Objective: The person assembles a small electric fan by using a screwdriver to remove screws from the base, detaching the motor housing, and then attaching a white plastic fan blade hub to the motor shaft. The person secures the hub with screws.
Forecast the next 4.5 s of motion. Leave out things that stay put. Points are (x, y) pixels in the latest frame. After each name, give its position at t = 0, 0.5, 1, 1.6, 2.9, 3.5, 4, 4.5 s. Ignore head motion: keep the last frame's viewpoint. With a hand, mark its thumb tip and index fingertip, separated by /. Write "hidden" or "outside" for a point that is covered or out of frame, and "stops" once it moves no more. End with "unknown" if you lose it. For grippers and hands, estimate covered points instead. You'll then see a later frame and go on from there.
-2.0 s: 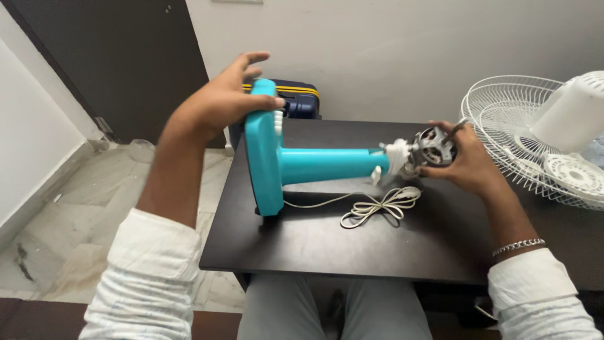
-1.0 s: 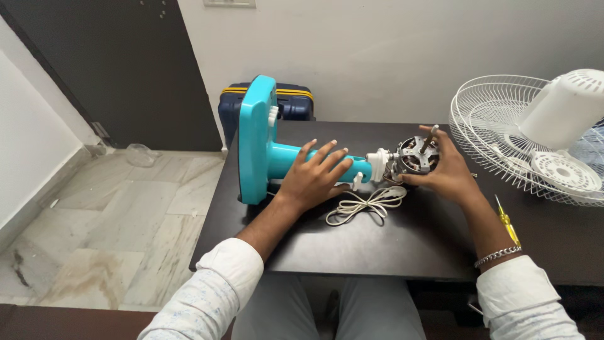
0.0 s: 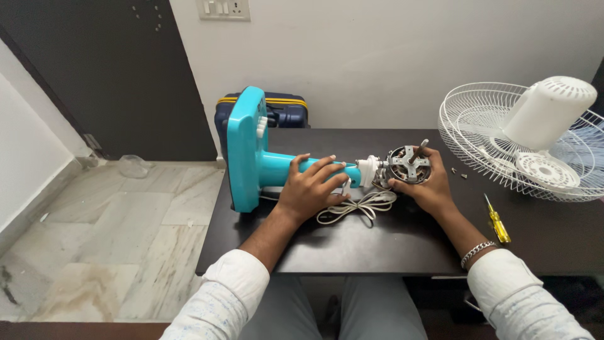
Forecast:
left hand: (348, 195)/(344, 177) (344, 193)/(334, 174) (354, 203)/(354, 186) (349, 198)/(348, 178) (347, 197)/(348, 182) (343, 199)/(351, 184) (347, 196)/(349, 182) (348, 202)/(358, 191)

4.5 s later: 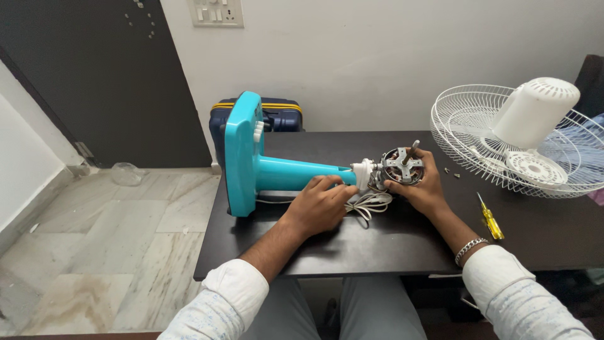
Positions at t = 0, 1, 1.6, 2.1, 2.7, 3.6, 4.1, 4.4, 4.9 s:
left hand: (345, 202)/(354, 191) (344, 201)/(344, 188) (346, 199)/(353, 185) (345, 195)/(346, 177) (345, 199)/(350, 193) (338, 195)/(350, 193) (344, 192)/(342, 193) (343, 198)/(338, 198) (361, 233)/(356, 222)

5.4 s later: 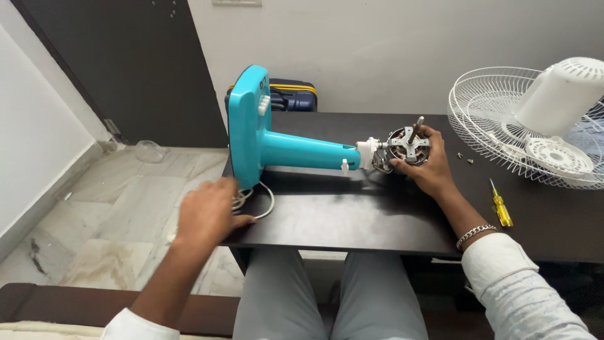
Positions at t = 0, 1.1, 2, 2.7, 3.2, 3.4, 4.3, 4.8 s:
teal fan stand with motor: (300, 152) (295, 137) (289, 139) stops
bundled white power cord: (247, 198) (224, 159) hidden hidden hidden hidden hidden hidden
left hand: (251, 220)/(234, 195) (245, 156)/(224, 142) (252, 211)/(223, 213) (368, 184)/(388, 131) (372, 178)/(389, 138) (373, 178)/(386, 135) (379, 174)/(387, 132) (377, 175)/(385, 131)
right hand: (392, 162)/(419, 128) (385, 187)/(399, 140) (387, 185)/(396, 142) (386, 182)/(398, 139) (381, 187)/(406, 136) (386, 190)/(407, 136) (558, 150)/(601, 141) (566, 146)/(580, 140)

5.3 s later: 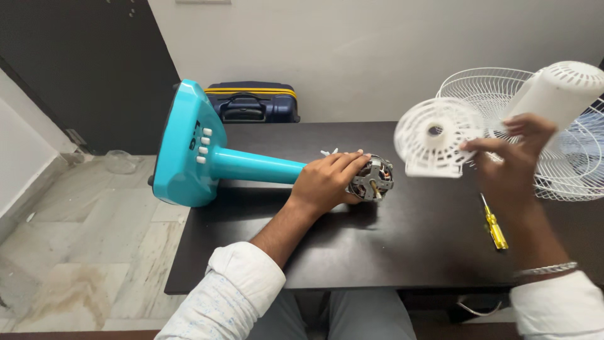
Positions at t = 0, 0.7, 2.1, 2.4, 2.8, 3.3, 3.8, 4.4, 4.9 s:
round white slotted motor cover: (437, 135) (376, 193) (419, 167) (400, 173) (371, 190) (368, 181) (366, 181) (366, 181) (365, 175)
left hand: (357, 197)/(366, 156) (358, 177)/(361, 156) (355, 197)/(361, 152) (358, 195)/(361, 152) (354, 174)/(358, 153) (350, 169)/(350, 142) (348, 167)/(343, 146) (349, 179)/(346, 143) (344, 181)/(354, 157)
right hand: (465, 143)/(464, 146) (388, 188)/(401, 177) (404, 184)/(423, 143) (393, 190)/(420, 137) (384, 202)/(393, 153) (382, 190)/(393, 150) (367, 215)/(381, 158) (361, 216)/(391, 160) (365, 211)/(405, 150)

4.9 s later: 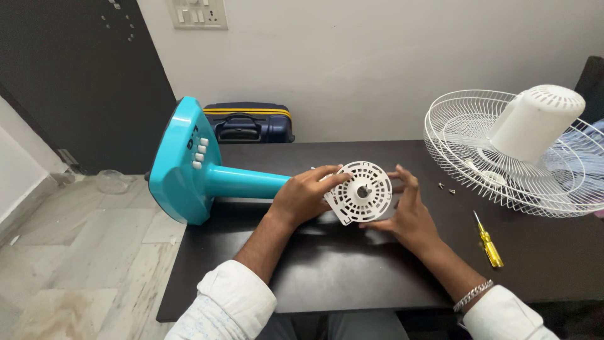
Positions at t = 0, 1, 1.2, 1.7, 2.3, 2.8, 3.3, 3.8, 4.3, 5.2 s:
teal fan stand with motor: (255, 185) (259, 188) (254, 191) (253, 192) (252, 196) stops
left hand: (340, 197)/(349, 174) (363, 233)/(363, 168) (349, 224)/(360, 169) (360, 230)/(358, 170) (362, 235)/(363, 165) (360, 231)/(367, 174) (357, 228)/(364, 170) stops
right hand: (361, 227)/(398, 167) (368, 197)/(378, 170) (370, 196)/(381, 165) (367, 199)/(375, 170) (365, 202)/(375, 173) (366, 202)/(377, 174) (366, 201)/(376, 174) (365, 203)/(376, 172) (362, 209)/(379, 170) (371, 201)/(377, 177)

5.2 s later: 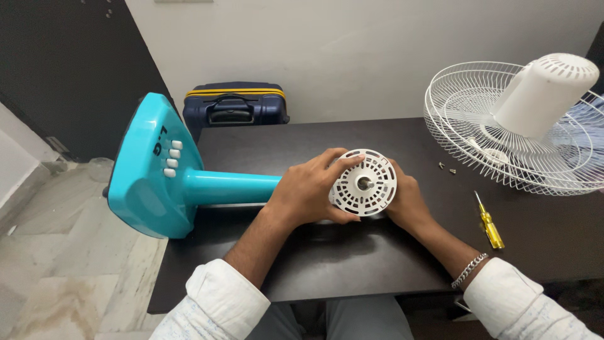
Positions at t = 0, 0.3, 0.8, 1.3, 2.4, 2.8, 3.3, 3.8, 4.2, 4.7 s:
small metal screw: (441, 166) (441, 166) (441, 166) hidden hidden (404, 175) (391, 156) (360, 165) (369, 166) (376, 169)
right hand: (370, 188)/(376, 162) (367, 193)/(375, 158) (360, 217)/(375, 152) (434, 182)/(438, 167) (414, 188)/(411, 186) (409, 185)/(407, 176) (398, 164)/(394, 152) (364, 173)/(364, 160) (370, 172)/(367, 162) (371, 173)/(375, 165)

